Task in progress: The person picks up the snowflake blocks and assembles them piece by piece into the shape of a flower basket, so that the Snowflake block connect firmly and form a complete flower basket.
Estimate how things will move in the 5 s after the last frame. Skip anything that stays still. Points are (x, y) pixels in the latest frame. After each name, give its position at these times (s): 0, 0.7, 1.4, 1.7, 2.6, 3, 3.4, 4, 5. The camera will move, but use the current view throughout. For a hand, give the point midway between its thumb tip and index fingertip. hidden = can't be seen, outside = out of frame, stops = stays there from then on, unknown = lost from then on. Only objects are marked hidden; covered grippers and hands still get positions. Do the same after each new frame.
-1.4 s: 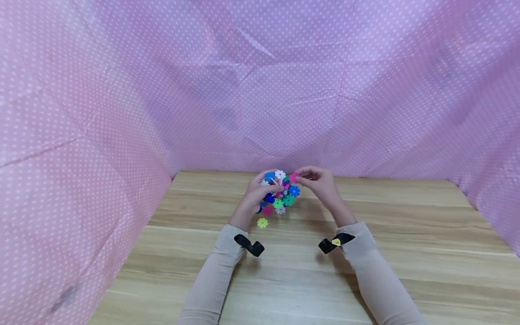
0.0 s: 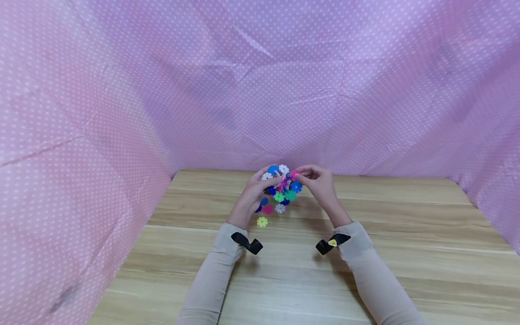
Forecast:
multicolored snowflake block flower basket: (282, 184) (277, 182) (271, 179) (269, 178) (273, 181) (281, 187) (283, 189) stops
pink snowflake block: (294, 175) (293, 176) (284, 173) (282, 171) (287, 176) (295, 185) (297, 189) stops
dark blue snowflake block: (285, 201) (285, 201) (285, 201) (285, 201) (291, 201) (301, 190) (302, 178) (296, 179) (294, 180)
left hand: (278, 173) (274, 172) (266, 169) (263, 167) (269, 169) (277, 177) (280, 179) stops
right hand: (294, 174) (292, 175) (291, 180) (290, 194) (292, 202) (301, 189) (304, 175) (296, 176) (292, 177)

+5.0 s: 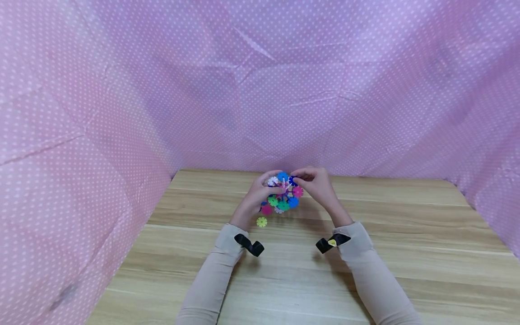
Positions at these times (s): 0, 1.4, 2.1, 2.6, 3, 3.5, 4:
multicolored snowflake block flower basket: (284, 191) (288, 184) (280, 179) (266, 174) (267, 175) (269, 178) (270, 179)
pink snowflake block: (298, 192) (302, 187) (292, 186) (279, 179) (279, 181) (281, 185) (282, 187)
dark blue snowflake block: (293, 181) (298, 175) (292, 174) (279, 166) (281, 168) (283, 172) (284, 174)
left hand: (282, 181) (276, 174) (274, 170) (258, 164) (260, 164) (263, 169) (264, 170)
right hand: (292, 178) (297, 172) (293, 170) (285, 193) (281, 211) (278, 215) (286, 218)

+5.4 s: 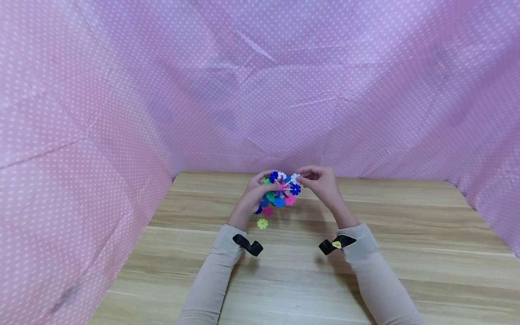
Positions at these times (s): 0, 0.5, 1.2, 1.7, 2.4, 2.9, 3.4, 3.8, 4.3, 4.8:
multicolored snowflake block flower basket: (282, 189) (283, 189) (281, 182) (276, 184) (267, 179) (265, 178) (268, 180) (268, 180) (270, 183) (279, 190)
pink snowflake block: (290, 200) (292, 201) (290, 195) (283, 198) (271, 190) (269, 190) (272, 193) (272, 193) (273, 197) (280, 204)
dark blue snowflake block: (295, 189) (296, 190) (296, 185) (290, 188) (278, 180) (276, 180) (279, 184) (279, 184) (282, 188) (289, 197)
white snowflake block: (296, 178) (292, 179) (294, 173) (289, 177) (276, 169) (274, 169) (278, 172) (279, 173) (282, 177) (291, 186)
pink snowflake block: (267, 211) (267, 211) (267, 211) (267, 211) (267, 211) (267, 211) (267, 210) (280, 214) (295, 218) (305, 187)
left hand: (278, 180) (280, 179) (276, 173) (277, 173) (261, 168) (259, 166) (263, 169) (264, 169) (266, 172) (276, 179)
right hand: (295, 176) (293, 177) (294, 172) (289, 175) (287, 183) (267, 211) (263, 212) (278, 219) (294, 220) (303, 186)

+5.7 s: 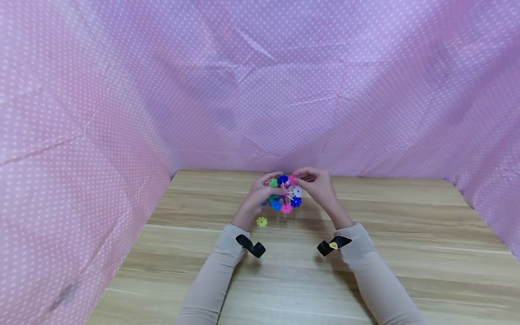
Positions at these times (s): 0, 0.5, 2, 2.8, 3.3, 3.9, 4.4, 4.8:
multicolored snowflake block flower basket: (285, 194) (285, 193) (293, 190) (322, 192) (338, 199) stops
pink snowflake block: (286, 208) (286, 207) (298, 204) (330, 203) (346, 210) stops
dark blue snowflake block: (296, 201) (295, 200) (306, 195) (336, 195) (353, 202) (356, 205) (355, 205) hidden
white snowflake block: (297, 191) (297, 191) (306, 185) (334, 185) (350, 192) stops
pink snowflake block: (292, 181) (291, 180) (297, 177) (326, 178) (340, 186) stops
left hand: (284, 182) (283, 181) (289, 180) (310, 186) (323, 196) (325, 198) (326, 196) (326, 193)
right hand: (292, 178) (291, 178) (306, 182) (335, 187) (349, 194) (353, 199) stops

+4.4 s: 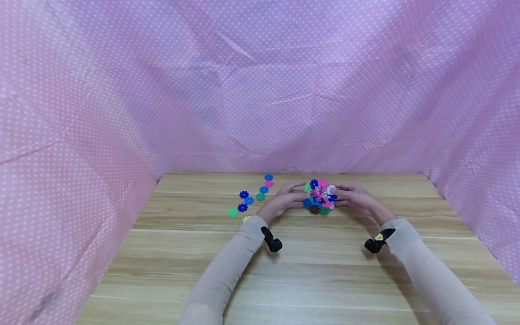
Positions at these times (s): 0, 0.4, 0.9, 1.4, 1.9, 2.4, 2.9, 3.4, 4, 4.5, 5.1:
light green snowflake block: (233, 212) (233, 212) (233, 212) (233, 212) (233, 212) (233, 212) (232, 208) (232, 207) (233, 204) (246, 194) (254, 178)
yellow snowflake block: (246, 218) (246, 218) (246, 218) (246, 218) (246, 218) (246, 218) (246, 218) (246, 216) (254, 213) (259, 200) (262, 177)
left hand: (307, 190) (307, 187) (308, 186) (305, 185) (281, 179) (240, 194) (233, 207) (232, 209) (231, 206) (242, 193) (250, 176)
right hand: (333, 190) (330, 192) (328, 190) (329, 187) (319, 167) (265, 195) (246, 215) (240, 218) (251, 215) (258, 199) (261, 177)

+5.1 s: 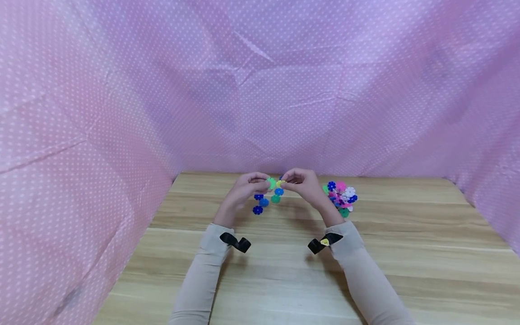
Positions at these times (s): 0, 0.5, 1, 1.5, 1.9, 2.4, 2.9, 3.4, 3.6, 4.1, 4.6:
light green snowflake block: (271, 183) (274, 184) (275, 184) (274, 187) (263, 181) (260, 180) (261, 182) (266, 186) stops
yellow snowflake block: (279, 183) (279, 182) (281, 183) (279, 184) (269, 178) (265, 176) (267, 179) (273, 182) stops
emerald green snowflake block: (275, 199) (275, 199) (275, 199) (275, 199) (275, 199) (274, 198) (281, 202) (284, 182) stops
right hand: (280, 183) (280, 183) (282, 183) (279, 183) (276, 193) (272, 200) (280, 201) (284, 180) (284, 178) stops

